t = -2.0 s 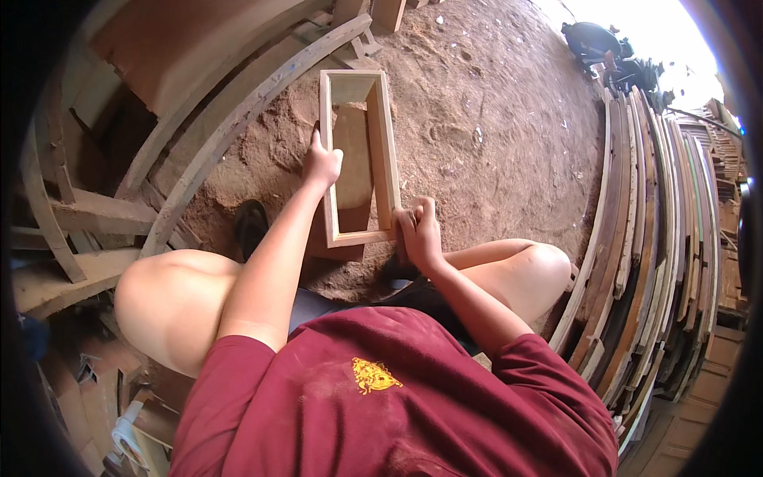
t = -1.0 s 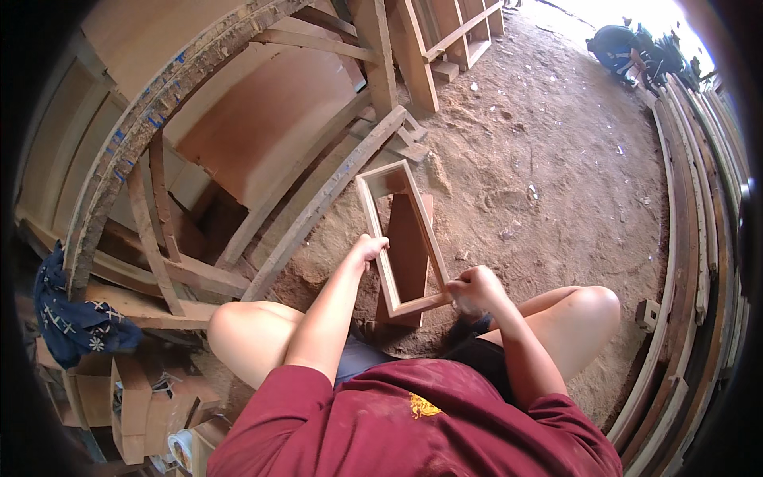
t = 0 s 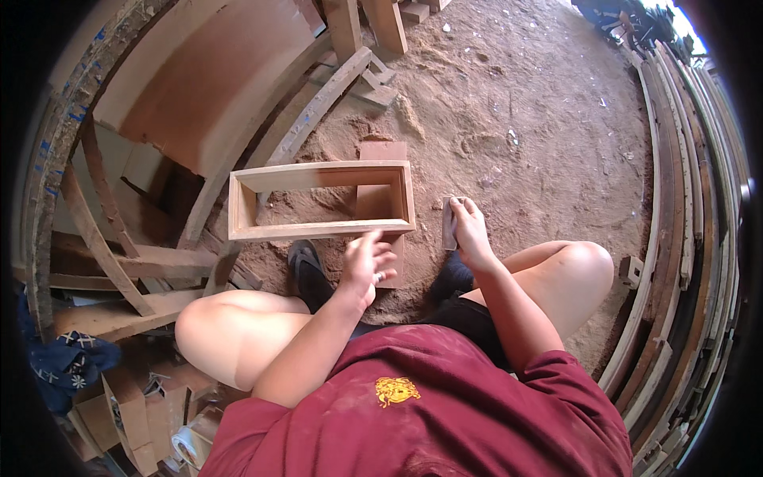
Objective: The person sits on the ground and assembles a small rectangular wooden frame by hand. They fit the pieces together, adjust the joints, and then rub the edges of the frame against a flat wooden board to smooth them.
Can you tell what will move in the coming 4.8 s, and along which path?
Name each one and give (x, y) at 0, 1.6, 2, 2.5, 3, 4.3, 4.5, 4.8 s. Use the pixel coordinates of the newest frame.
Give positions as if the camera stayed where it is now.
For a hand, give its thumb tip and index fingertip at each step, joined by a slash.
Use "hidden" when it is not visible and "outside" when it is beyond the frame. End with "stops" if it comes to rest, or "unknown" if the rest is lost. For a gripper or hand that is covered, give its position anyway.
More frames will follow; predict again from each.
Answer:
folded piece of sandpaper: (448, 223) (413, 191) (420, 193) (420, 182) (413, 172) (421, 198) (417, 170) (424, 220)
left hand: (379, 231)/(381, 236) (366, 178)/(352, 163) (374, 178)/(355, 162) stops
right hand: (453, 200)/(447, 203) (413, 174)/(417, 179) (416, 169)/(421, 174) (419, 164)/(421, 167) (414, 153)/(417, 160) (419, 173)/(420, 173) (416, 151)/(419, 153) (420, 203)/(425, 192)

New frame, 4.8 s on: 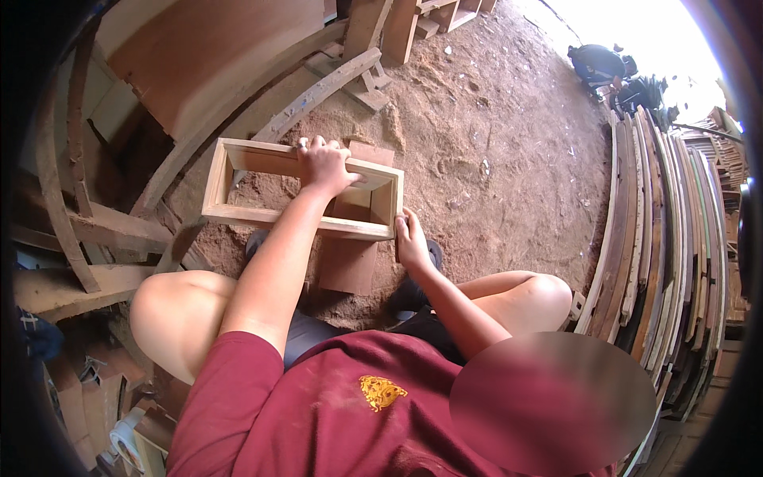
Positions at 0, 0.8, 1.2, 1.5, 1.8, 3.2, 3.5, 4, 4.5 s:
folded piece of sandpaper: (398, 231) (411, 218) (404, 236) (402, 235) (404, 225) (399, 204) (402, 195) (404, 214) (405, 210)
right hand: (399, 214)/(402, 204) (418, 198)/(411, 205) (402, 215)/(405, 219) (400, 215)/(405, 223) (403, 212)/(406, 215) (398, 184)/(402, 191) (401, 180)/(407, 188) (405, 206)/(407, 189) (405, 206)/(408, 184)

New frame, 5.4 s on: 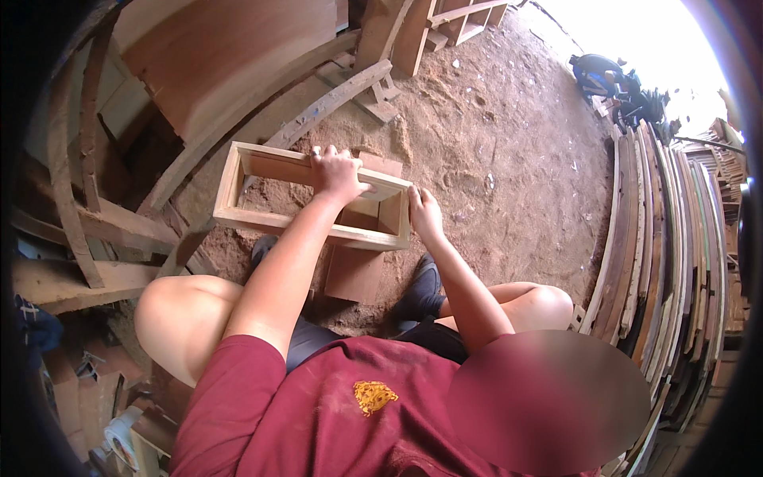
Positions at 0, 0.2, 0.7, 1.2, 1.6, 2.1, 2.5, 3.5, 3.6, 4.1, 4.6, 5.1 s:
folded piece of sandpaper: (411, 205) (409, 195) (406, 209) (408, 207) (407, 213) (410, 210) (415, 210) (411, 244) (410, 248) (412, 227) (413, 221) (477, 182)
left hand: (369, 189)/(354, 169) (368, 189)/(353, 170) (369, 191)/(351, 170) (370, 191)/(352, 171) (368, 190)/(351, 170) (368, 188)/(354, 168) (372, 189)/(358, 168) (373, 189)/(357, 166) (372, 188)/(357, 165) (371, 188)/(357, 165) (374, 188)/(358, 163) (326, 244)/(306, 201)
right hand: (410, 186)/(413, 197) (410, 178)/(410, 188) (408, 186)/(411, 201) (409, 186)/(409, 202) (407, 187)/(408, 204) (410, 186)/(412, 202) (414, 181)/(412, 197) (408, 223)/(405, 234) (407, 226)/(405, 236) (405, 228)/(417, 226) (411, 222)/(420, 217) (473, 183)/(479, 178)

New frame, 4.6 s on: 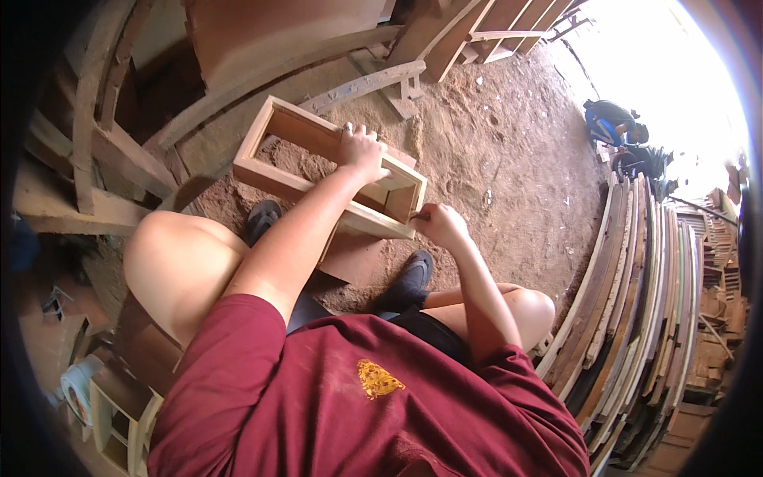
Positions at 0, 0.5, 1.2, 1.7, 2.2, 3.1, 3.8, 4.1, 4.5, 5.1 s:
rectangular wooden box frame: (330, 168) (337, 171) (354, 173) (365, 181) (353, 194) (345, 193) (346, 195) (345, 190) stops
folded piece of sandpaper: (420, 217) (488, 194) (510, 206) (513, 210) (523, 188) (439, 204) (437, 196) (427, 173) (425, 176) (423, 179)
left hand: (389, 177)/(379, 151) (336, 219)/(325, 174) (353, 137)/(332, 152) (363, 154)/(345, 161) (351, 159)/(329, 166) (415, 176)/(393, 157) (414, 176)/(393, 158) (415, 177)/(394, 155) (412, 177)/(388, 159) (411, 176)/(387, 153)
right hand: (418, 217)/(426, 215) (485, 193)/(490, 190) (504, 198)/(504, 197) (508, 202)/(507, 201) (513, 188)/(517, 183) (438, 215)/(442, 202) (438, 192)/(441, 182) (434, 161)/(437, 156) (429, 165)/(427, 163) (429, 169)/(424, 170)

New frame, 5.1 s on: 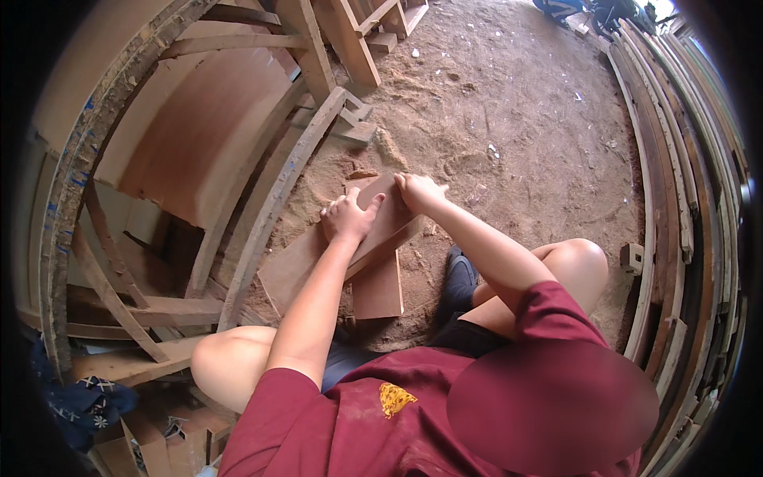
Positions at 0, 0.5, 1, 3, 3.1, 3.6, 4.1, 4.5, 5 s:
folded piece of sandpaper: (401, 190) (412, 211) (416, 218) (414, 202) (413, 202) (412, 198) (388, 139) (455, 181) (511, 189)
left hand: (382, 197)/(356, 190) (382, 198)/(355, 192) (379, 196)/(356, 195) (372, 192)/(351, 192) (373, 192)/(351, 191) (371, 192)/(350, 194) (371, 189)/(352, 186) (376, 203)/(361, 193) (302, 239)/(295, 240)
right hand: (396, 179)/(399, 180) (406, 197)/(409, 196) (410, 200)/(419, 210) (408, 191)/(409, 197) (408, 188)/(408, 195) (402, 198)/(413, 197) (378, 147)/(395, 144) (452, 188)/(463, 180) (499, 188)/(507, 181)

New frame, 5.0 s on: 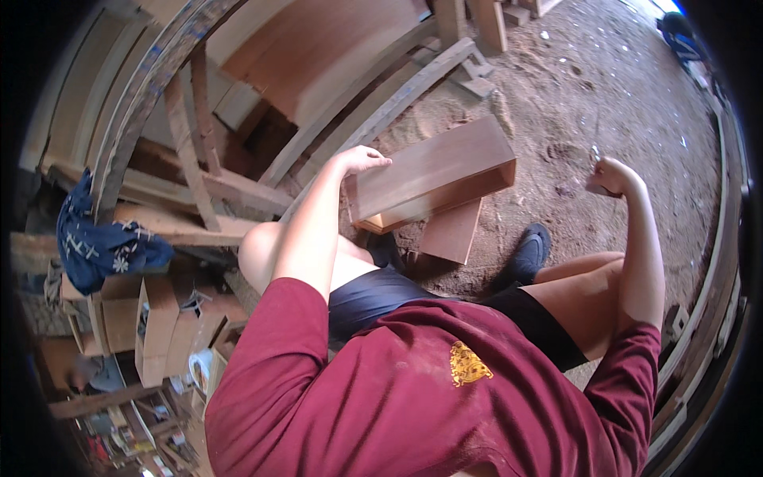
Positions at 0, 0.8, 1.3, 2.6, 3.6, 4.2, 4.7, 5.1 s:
rectangular wooden box frame: (430, 174) (438, 182) (421, 152) (432, 175) (440, 180) stops
folded piece of sandpaper: (598, 187) (597, 178) (595, 173) (522, 166) (531, 174) (526, 164) stops
left hand: (392, 163)/(383, 164) (422, 185)/(423, 189) (416, 147)/(432, 152) (489, 140)/(475, 134) (500, 145)/(483, 142) stops
right hand: (589, 182)/(597, 179) (587, 174)/(595, 172) (587, 167)/(594, 164) (511, 161)/(523, 164) (529, 155)/(538, 163) (525, 145)/(537, 150) stops

